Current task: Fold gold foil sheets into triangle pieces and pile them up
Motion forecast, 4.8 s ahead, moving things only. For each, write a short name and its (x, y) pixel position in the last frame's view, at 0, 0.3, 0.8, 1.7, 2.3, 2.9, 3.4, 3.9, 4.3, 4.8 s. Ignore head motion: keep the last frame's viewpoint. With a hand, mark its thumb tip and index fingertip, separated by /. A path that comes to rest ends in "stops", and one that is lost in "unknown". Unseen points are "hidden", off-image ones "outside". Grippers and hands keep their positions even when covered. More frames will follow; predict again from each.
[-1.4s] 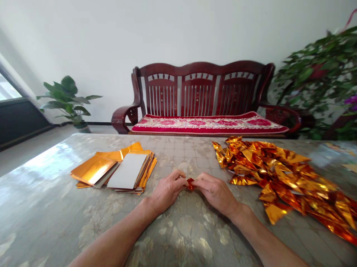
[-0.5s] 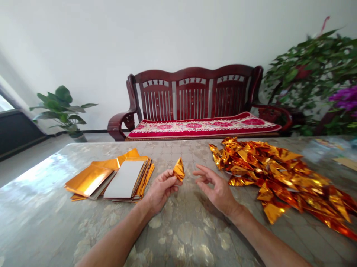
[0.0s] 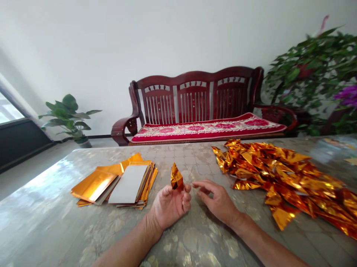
folded gold foil triangle piece: (176, 178) (189, 185) (192, 189) (201, 170) (279, 143) (325, 173) hidden hidden hidden hidden
left hand: (176, 189)/(184, 185) (185, 188)/(183, 186) (179, 193)/(185, 193) (176, 186)/(177, 173) (178, 186)/(182, 176) (180, 187)/(185, 185) (180, 188)/(187, 185) (145, 166)/(150, 164) (135, 186)/(136, 180) (132, 179)/(135, 181)
right hand: (199, 192)/(192, 185) (206, 183)/(200, 175) (205, 191)/(196, 185) (215, 178)/(208, 177) (298, 151)/(290, 146) (350, 180)/(339, 173) (278, 157)/(267, 155) (202, 194)/(193, 196) stops

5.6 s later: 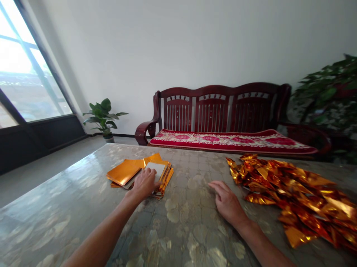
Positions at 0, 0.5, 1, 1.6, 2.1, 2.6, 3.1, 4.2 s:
left hand: (159, 180)/(155, 176) (160, 181)/(155, 177) (158, 181)/(155, 178) (153, 184)/(155, 180) (151, 178)/(150, 182) (151, 183)/(152, 182) (152, 178)/(151, 182) (154, 180)/(154, 181)
right hand: (220, 196)/(206, 185) (219, 194)/(207, 181) (213, 193)/(208, 181) (211, 195)/(205, 191) (210, 195)/(205, 196) (210, 195)/(205, 197) (210, 195)/(205, 196) (218, 194)/(208, 185)

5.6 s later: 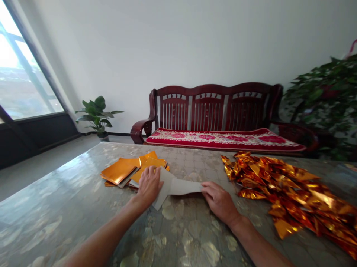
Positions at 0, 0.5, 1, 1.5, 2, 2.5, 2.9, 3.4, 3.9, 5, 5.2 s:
gold foil sheet with white back: (187, 187) (197, 177) (196, 182) stops
gold foil sheet with white back: (163, 186) (154, 180) (145, 177) stops
left hand: (161, 181)/(161, 171) (150, 170)/(149, 159) (179, 188)/(184, 176) (188, 191)/(187, 191) (189, 188)/(188, 192) (189, 191)/(186, 194) (188, 190)/(183, 194) stops
right hand: (205, 191)/(200, 192) (210, 186)/(208, 186) (200, 195)/(201, 196) (206, 194)/(202, 193) (205, 191)/(203, 194) (206, 190)/(205, 195) (208, 192)/(208, 196) (207, 190)/(209, 195) stops

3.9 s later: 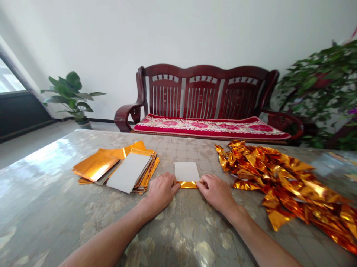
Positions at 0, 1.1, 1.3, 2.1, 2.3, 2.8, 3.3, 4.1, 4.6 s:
left hand: (178, 183)/(173, 186) (178, 183)/(172, 186) (178, 184)/(172, 187) (179, 184)/(176, 189) (179, 182)/(175, 189) (178, 182)/(172, 187) (178, 184)/(173, 182) (181, 197)/(186, 191) (176, 196)/(180, 190)
right hand: (200, 182)/(203, 188) (200, 181)/(204, 187) (199, 181)/(203, 187) (197, 183)/(200, 190) (197, 184)/(201, 190) (197, 183)/(202, 189) (198, 184)/(201, 186) (197, 194)/(190, 190) (212, 188)/(204, 188)

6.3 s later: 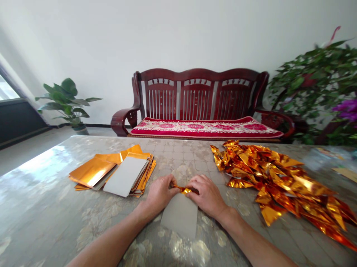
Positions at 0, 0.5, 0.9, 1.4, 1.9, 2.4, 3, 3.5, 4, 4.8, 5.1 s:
gold foil sheet with white back: (181, 211) (185, 189) (189, 172) (186, 178) (186, 178) (185, 177) (185, 177) (185, 176) (185, 175) (183, 186) (184, 187)
left hand: (177, 188)/(174, 187) (180, 184)/(183, 181) (178, 184)/(184, 177) (181, 189)/(180, 193) (178, 183)/(175, 188) (177, 183)/(172, 187) (178, 183)/(171, 185) (180, 186)/(183, 184) (181, 196)/(186, 189) (192, 209)/(191, 210) (188, 199)/(189, 203)
right hand: (188, 192)/(187, 189) (196, 185)/(194, 186) (197, 186)/(193, 188) (192, 191)/(192, 193) (192, 183)/(191, 185) (193, 182)/(192, 184) (193, 182)/(192, 183) (192, 182)/(193, 181) (186, 200)/(184, 185) (193, 187)/(197, 173) (194, 186)/(194, 178)

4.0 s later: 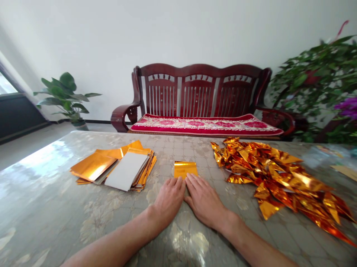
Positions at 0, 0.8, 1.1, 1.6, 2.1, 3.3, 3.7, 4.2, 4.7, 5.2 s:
gold foil sheet with white back: (185, 171) (183, 181) (184, 182) (185, 197) (189, 177) (186, 176) stops
left hand: (181, 191)/(186, 185) (192, 203)/(191, 204) (189, 194)/(189, 198) (182, 180)/(183, 182) (183, 180)/(186, 178) (180, 179)/(177, 182) (179, 176)/(175, 181) (179, 177)/(173, 180) (179, 178)/(174, 177) (181, 189)/(184, 187)
right hand: (186, 195)/(184, 180) (194, 182)/(197, 169) (194, 182)/(195, 174) (192, 183)/(188, 173) (198, 177)/(194, 176) (194, 179)/(191, 177) (194, 178)/(193, 180) (194, 178)/(193, 179) (194, 178)/(194, 179) (191, 183)/(190, 181)

